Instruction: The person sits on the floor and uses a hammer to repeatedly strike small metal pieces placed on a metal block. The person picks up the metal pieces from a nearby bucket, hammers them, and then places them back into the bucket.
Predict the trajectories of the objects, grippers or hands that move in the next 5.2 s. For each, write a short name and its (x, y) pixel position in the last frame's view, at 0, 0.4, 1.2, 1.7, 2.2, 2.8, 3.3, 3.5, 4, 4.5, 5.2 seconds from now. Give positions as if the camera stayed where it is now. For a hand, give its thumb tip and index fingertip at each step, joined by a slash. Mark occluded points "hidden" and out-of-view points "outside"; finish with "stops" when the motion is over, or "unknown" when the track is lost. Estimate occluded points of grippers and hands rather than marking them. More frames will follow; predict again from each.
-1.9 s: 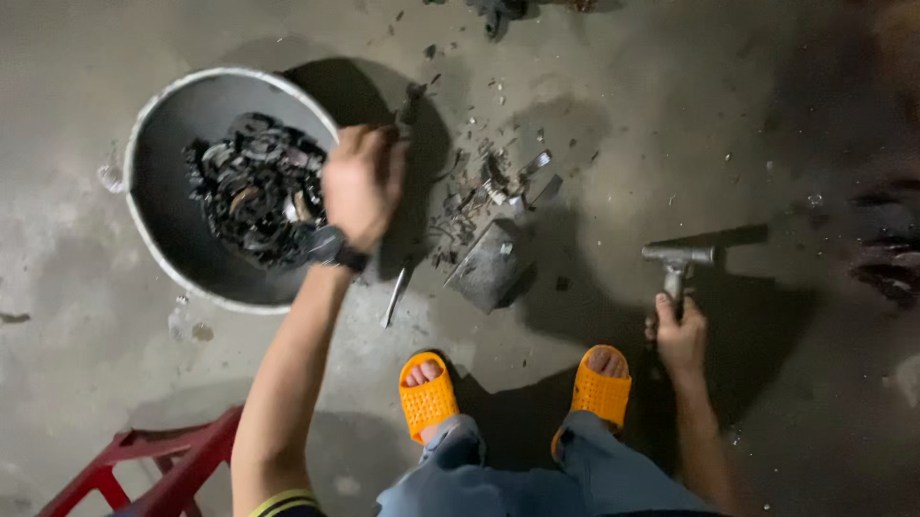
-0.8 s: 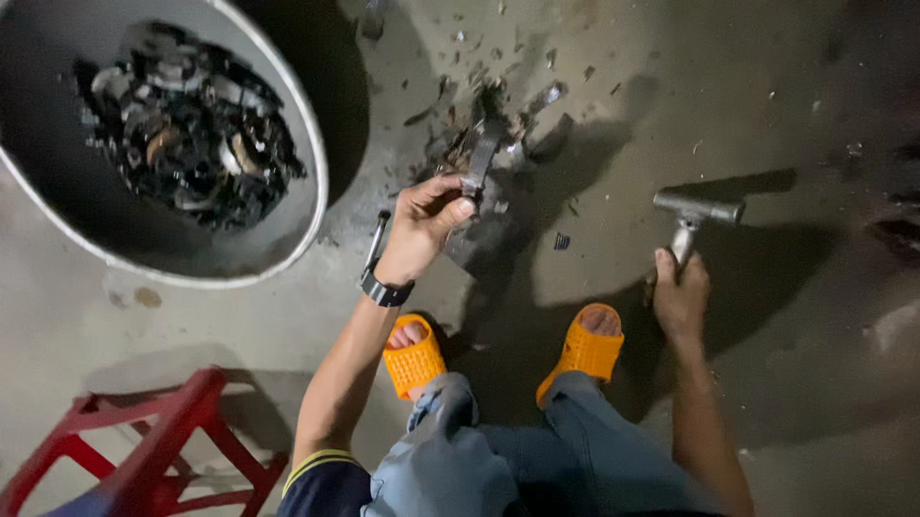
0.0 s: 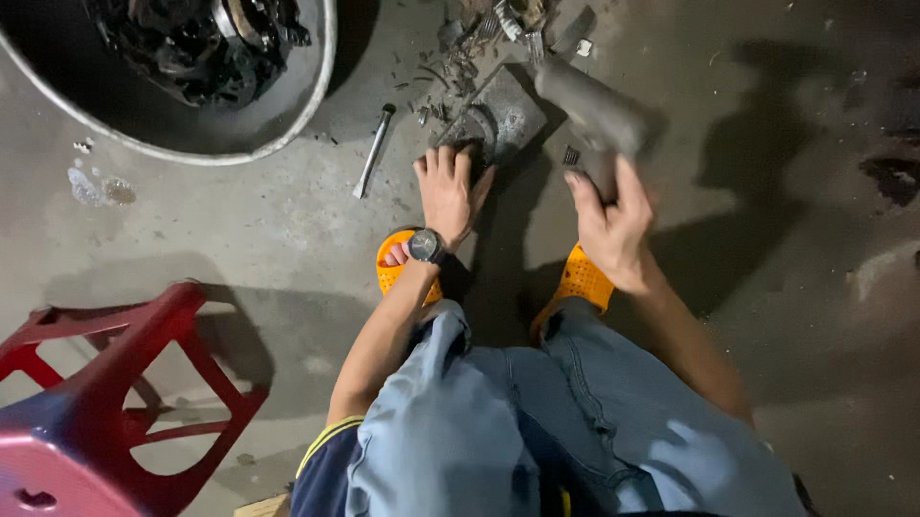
steel hammer: (595, 136) (540, 134) (522, 134) (526, 149) (564, 161) (536, 126) (592, 115) (663, 136) (716, 196) stops
curved dark metal clutch shoe: (482, 126) (479, 128) (474, 135) (463, 137) (485, 142) (488, 141) (479, 137) (502, 118) (457, 123) (463, 127) (493, 134)
left hand: (492, 173)/(469, 158) (494, 159)/(473, 164) (493, 166)/(473, 169) (485, 166)/(467, 171) (464, 145)/(461, 165) (478, 158)/(459, 165) (480, 162)/(451, 162) (496, 153)/(497, 134) (441, 129)/(467, 113) (469, 137)/(465, 119) (482, 155)/(471, 134)
right hand: (571, 166)/(593, 159) (535, 168)/(556, 161) (517, 159)/(528, 141) (523, 185)/(541, 176) (559, 194)/(578, 201) (541, 178)/(556, 164) (588, 172)/(609, 166) (654, 176)/(660, 188) (704, 223)/(711, 231) stops

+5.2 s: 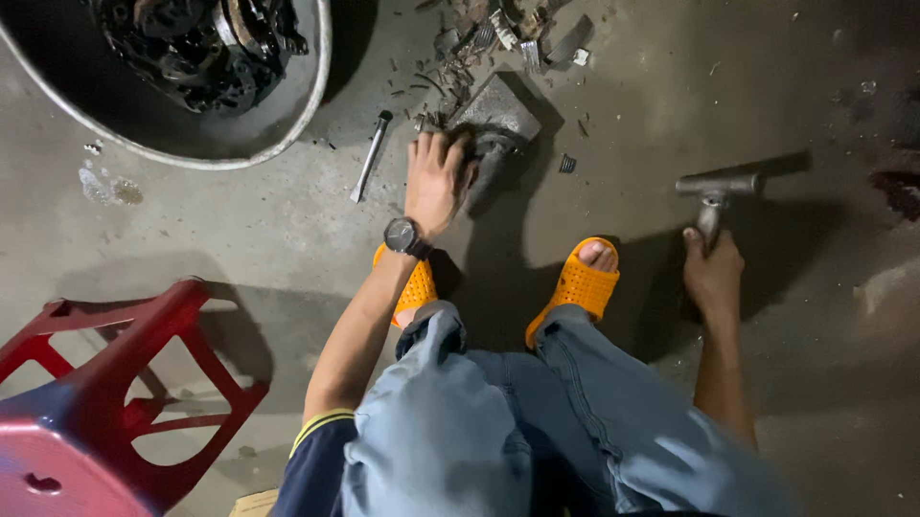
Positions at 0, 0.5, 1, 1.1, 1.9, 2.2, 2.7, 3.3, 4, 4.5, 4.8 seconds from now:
steel hammer: (712, 205) (705, 191) (710, 184) (708, 188) (660, 100) (624, 88) (595, 94) (563, 101) (371, 92) (400, 116) (411, 108)
thin steel chisel: (371, 157) (371, 157) (380, 138) (351, 155) (410, 133) (420, 137) (419, 142) (427, 146) hidden hidden hidden
left hand: (475, 163)/(464, 141) (347, 175)/(327, 154) (384, 183)/(372, 165) (363, 173)/(361, 169) (434, 138)/(425, 135) (436, 140)/(438, 141) (437, 144)/(440, 129) (436, 147)/(441, 140) (442, 159)/(451, 140) (450, 169)/(455, 135) (441, 156)/(445, 156)
right hand: (694, 231)/(704, 238) (704, 225)/(722, 201) (677, 199)/(708, 194) (684, 204)/(709, 197) (648, 118)/(659, 115) (612, 112)/(631, 112) (581, 118)/(601, 120) (543, 129)/(565, 135) (389, 111)/(346, 62) (414, 135)/(402, 106) (419, 127)/(411, 102)

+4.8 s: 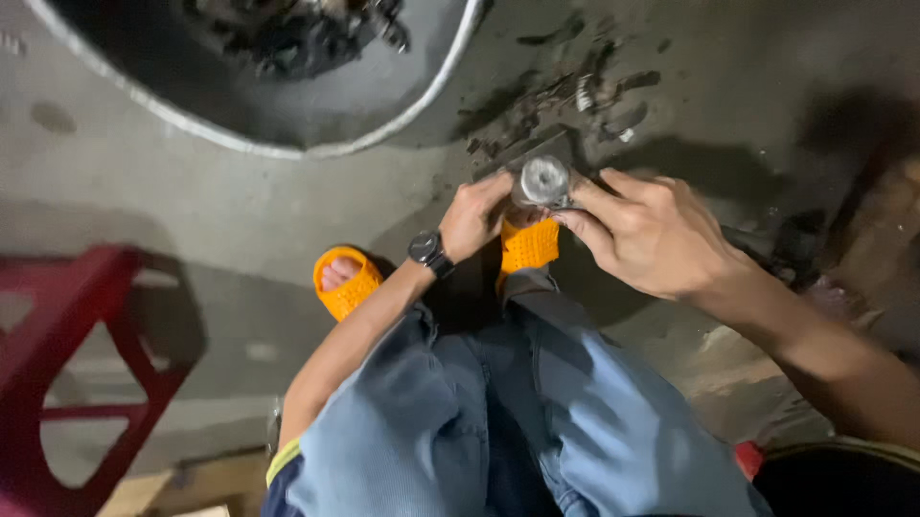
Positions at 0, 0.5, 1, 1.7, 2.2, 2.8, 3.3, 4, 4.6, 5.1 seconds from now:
steel hammer: (561, 190) (644, 185) (584, 184) (647, 178) (652, 182) (636, 121) (614, 155) (687, 178) (633, 162) (715, 131)
thin steel chisel: hidden (511, 173) (504, 167) (492, 159) (529, 183) (544, 163) (545, 160) (546, 156) (554, 161) (562, 164)
left hand: (505, 195)/(513, 199) (518, 183)/(513, 187) (518, 186)/(535, 180) (517, 173)/(513, 172) (540, 186)/(537, 178) (542, 173)/(535, 182) (559, 192)/(571, 178) (545, 171)/(553, 155) (557, 190)/(574, 168) (551, 175)/(561, 176)
right hand: (566, 212)/(559, 182) (633, 212)/(665, 233) (584, 216)/(579, 168) (637, 202)/(634, 182) (642, 202)/(643, 166) (641, 154)/(650, 140) (615, 186)/(605, 149) (677, 197)/(672, 201) (628, 187)/(641, 176) (695, 159)/(769, 196)

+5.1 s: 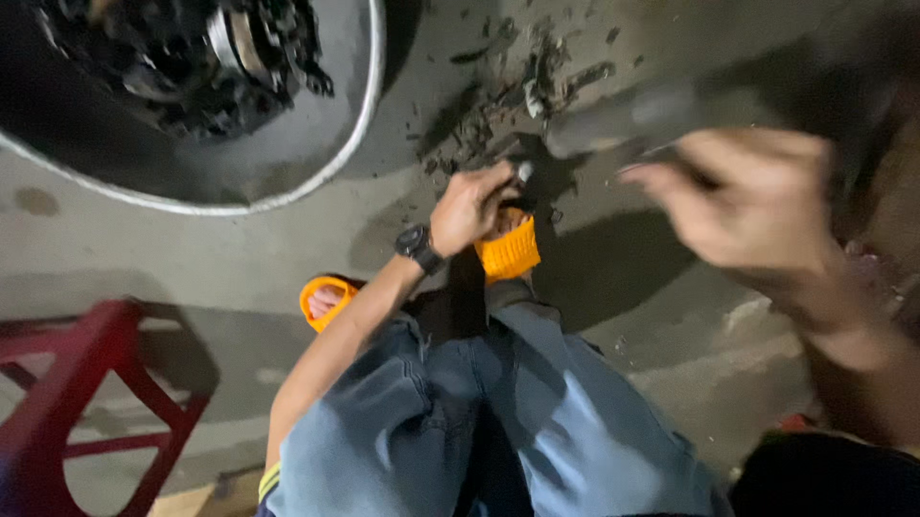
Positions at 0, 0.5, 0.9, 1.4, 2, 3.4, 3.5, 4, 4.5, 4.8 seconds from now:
steel hammer: (643, 139) (662, 156) (625, 203) (627, 196) (595, 175) (654, 110) (602, 133) (733, 68) (616, 151) (666, 114)
thin steel chisel: (519, 175) (460, 157) (504, 183) (512, 183) (521, 180) (545, 171) (539, 176) (549, 155) (537, 168) (488, 167)
left hand: (510, 187)/(519, 187) (486, 173)/(478, 174) (528, 184)/(526, 182) (522, 179)/(524, 185) (511, 185)/(535, 174) (516, 176)/(539, 152) (517, 179)/(540, 155) (515, 172)/(543, 152) (514, 172)/(535, 162) (481, 178)/(487, 154)
right hand: (626, 170)/(706, 202) (652, 184)/(646, 166) (620, 220)/(621, 196) (618, 213)/(619, 188) (591, 200)/(589, 173) (656, 151)/(680, 149) (617, 164)/(621, 140) (752, 107)/(725, 122) (634, 180)/(640, 171) (651, 141)/(662, 168)

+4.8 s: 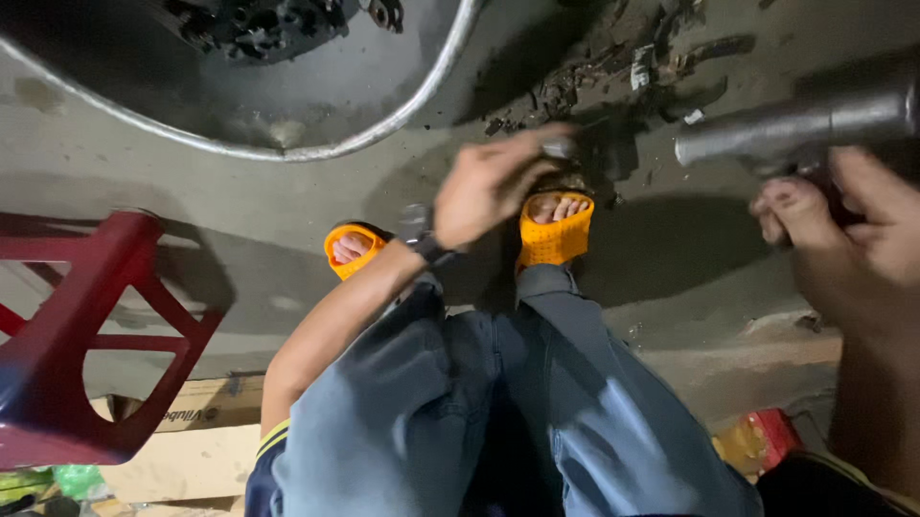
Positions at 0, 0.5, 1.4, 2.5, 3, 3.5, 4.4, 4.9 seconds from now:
steel hammer: (805, 152) (641, 175) (844, 119) (583, 272) (645, 378) (647, 357) (670, 266) (677, 268)
thin steel chisel: (555, 149) (537, 170) (551, 151) (413, 144) (410, 165) stops
left hand: (551, 173)/(566, 149) (543, 195)/(544, 184) (537, 170)/(545, 173) (438, 206)/(420, 210) (554, 181)/(560, 176) (437, 257)/(400, 228) outside (733, 11)/outside
right hand: (772, 180)/(775, 215) (642, 201)/(643, 180) (835, 157)/(826, 164) (575, 288)/(577, 287) (625, 379)/(627, 384) (628, 363)/(634, 351) (659, 285)/(654, 275) (667, 281)/(665, 277)

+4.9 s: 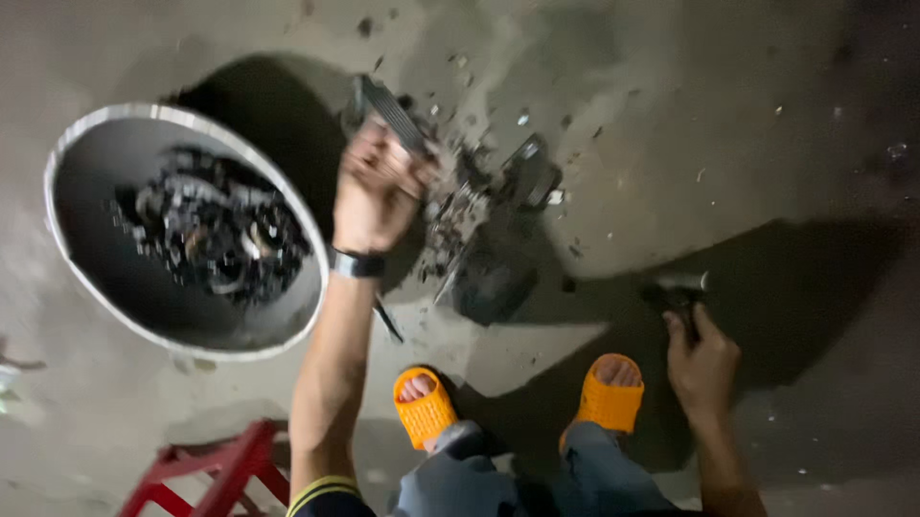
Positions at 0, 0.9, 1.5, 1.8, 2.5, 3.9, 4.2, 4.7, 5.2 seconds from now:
steel hammer: (680, 302) (674, 305) (678, 296) (682, 299) (667, 306) (516, 328) (533, 349) (564, 348) (559, 330)
curved ribbed metal clutch shoe: (392, 118) (289, 276) hidden hidden hidden hidden hidden hidden hidden
curved dark metal clutch shoe: hidden hidden hidden hidden (433, 280) (467, 287) (490, 289) (490, 286) (487, 293)
left hand: (407, 144)/(405, 120) (278, 276)/(302, 270) outside outside (458, 294)/(430, 265) (481, 302)/(466, 305) (483, 299)/(463, 303) (489, 305)/(463, 304) (483, 307)/(460, 313)
right hand: (674, 320)/(678, 317) (664, 319)/(673, 315) (669, 321)/(670, 320) (674, 324)/(674, 315) (653, 320)/(659, 321) (516, 353)/(532, 344) (525, 383)/(546, 370) (537, 366)/(552, 362) (549, 354)/(574, 373)

